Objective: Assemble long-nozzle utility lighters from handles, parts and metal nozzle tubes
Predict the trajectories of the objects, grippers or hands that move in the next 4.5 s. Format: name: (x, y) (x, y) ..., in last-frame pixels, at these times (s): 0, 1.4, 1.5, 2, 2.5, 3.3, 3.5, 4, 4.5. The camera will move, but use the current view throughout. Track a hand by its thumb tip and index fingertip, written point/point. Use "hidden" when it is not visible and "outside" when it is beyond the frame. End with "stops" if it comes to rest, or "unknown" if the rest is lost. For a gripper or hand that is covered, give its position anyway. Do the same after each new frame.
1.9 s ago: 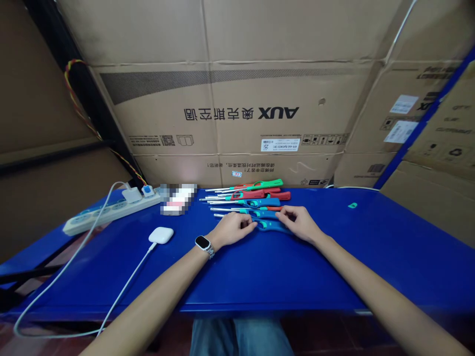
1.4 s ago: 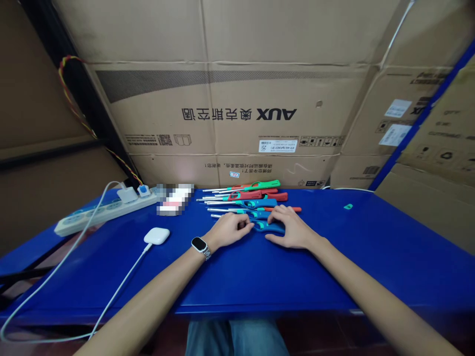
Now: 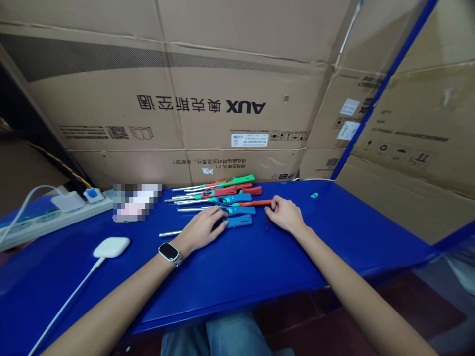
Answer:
blue long-nozzle utility lighter: (221, 223) (225, 225) (225, 225) (225, 225) (218, 225) (204, 228) stops
small purple screwdriver: hidden (260, 220) (253, 216) (243, 195) (255, 190) (232, 192) (238, 196) stops
left hand: (228, 222)/(229, 218) (242, 214)/(248, 206) (239, 212)/(244, 206) (228, 208)/(231, 208) (244, 215)/(243, 215) (232, 225)/(231, 219) stops
right hand: (268, 208)/(274, 210) (259, 222)/(264, 214) (255, 216)/(259, 210) (248, 181)/(241, 187) (252, 184)/(254, 190) (226, 192)/(232, 194) (231, 197)/(235, 196) (231, 199)/(233, 197) (228, 194)/(242, 198)

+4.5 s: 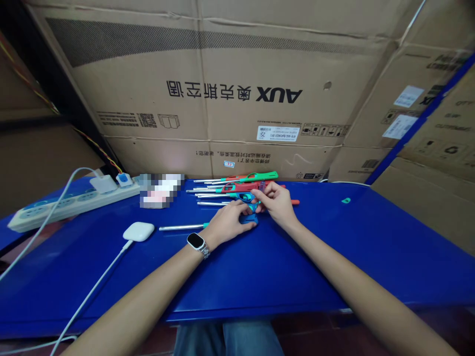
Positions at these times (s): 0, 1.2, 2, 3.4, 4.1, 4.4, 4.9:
left hand: (256, 224)/(251, 217) (257, 224)/(252, 217) (257, 223)/(250, 217) (254, 199)/(260, 193) (277, 187)/(266, 187) (263, 186)/(270, 187) (267, 185)/(267, 188)
right hand: (253, 190)/(266, 195) (255, 190)/(261, 195) (256, 191)/(267, 195) (256, 202)/(262, 199) (256, 195)/(263, 194) (258, 197)/(256, 199) (256, 199)/(255, 200)

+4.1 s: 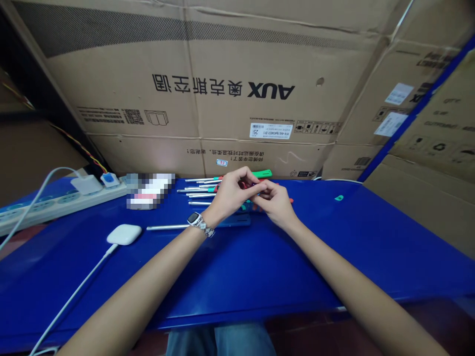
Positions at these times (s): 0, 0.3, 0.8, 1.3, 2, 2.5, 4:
left hand: (268, 186)/(258, 186) (255, 185)/(262, 186) (258, 184)/(259, 187) (257, 183)/(264, 183) (257, 186)/(262, 186) (251, 188)/(259, 183) (257, 185)/(250, 183)
right hand: (247, 195)/(255, 193) (249, 197)/(248, 198) (247, 199)/(247, 199) (249, 195)/(246, 197) (245, 195)/(245, 198) (248, 195)/(243, 195) (243, 196)/(249, 197)

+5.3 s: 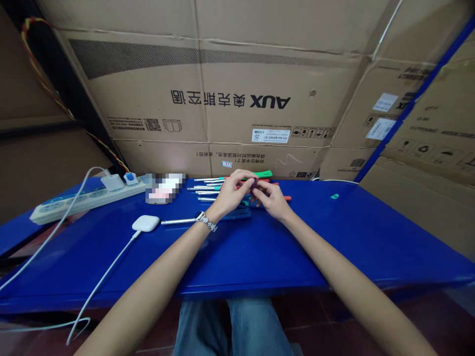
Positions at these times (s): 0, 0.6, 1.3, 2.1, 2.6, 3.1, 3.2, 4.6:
small purple screwdriver: (253, 188) (254, 189) (251, 193) (267, 185) (259, 201) (258, 199) (257, 202) (260, 191)
left hand: (255, 180)/(258, 181) (254, 178)/(258, 182) (255, 180)/(257, 181) (249, 210)/(248, 213) (245, 210)/(248, 213) (247, 211)/(248, 212) (247, 208)/(249, 209) (248, 218)/(245, 213)
right hand: (250, 190)/(249, 191) (249, 188)/(246, 186) (249, 190)/(252, 193) (263, 184)/(260, 183) (252, 196)/(256, 200) (250, 200)/(257, 201) (249, 203)/(254, 202) (253, 189)/(254, 196)

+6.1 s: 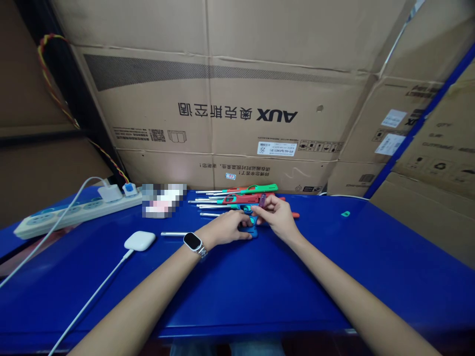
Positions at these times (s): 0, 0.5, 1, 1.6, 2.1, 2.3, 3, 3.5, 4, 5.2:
blue long-nozzle utility lighter: (224, 233) (224, 233) (228, 232) (226, 234) (226, 233) (226, 233) (228, 238) (227, 236) (227, 249) (265, 262)
small purple screwdriver: (260, 205) (256, 203) (260, 203) (259, 205) (260, 203) (267, 198) (279, 229) (270, 217) (268, 224) hidden
left hand: (254, 237)/(251, 231) (254, 238)/(251, 231) (253, 238)/(251, 231) (254, 237)/(252, 231) (253, 237)/(252, 232) (255, 235)/(253, 229) (255, 233)/(257, 230) (257, 223)/(254, 221) (254, 208)/(249, 210) (247, 206)/(245, 218)
right hand: (252, 209)/(263, 209) (251, 207)/(262, 212) (251, 208)/(259, 211) (256, 206)/(255, 208) (259, 203)/(256, 206) (265, 198)/(263, 200) (265, 215)/(270, 218) (257, 214)/(264, 216) (255, 207)/(252, 212) (248, 204)/(250, 214)

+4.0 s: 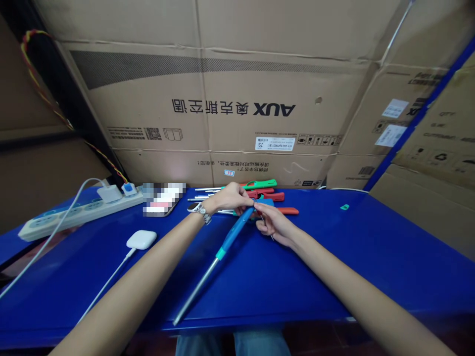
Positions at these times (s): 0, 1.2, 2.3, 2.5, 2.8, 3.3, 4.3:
blue long-nozzle utility lighter: (226, 245) (264, 256) (269, 256) (268, 257) (272, 254) (262, 237) (250, 214)
left hand: (253, 205)/(247, 206) (246, 203)/(244, 215) (246, 214)/(245, 214) (247, 212)/(246, 215) (240, 221)/(240, 220) (246, 207)/(245, 217) (239, 198)/(239, 186)
right hand: (253, 204)/(251, 208) (246, 201)/(249, 211) (245, 204)/(247, 215) (246, 203)/(250, 213) (249, 202)/(254, 215) (263, 191)/(264, 205) (249, 216)/(256, 221)

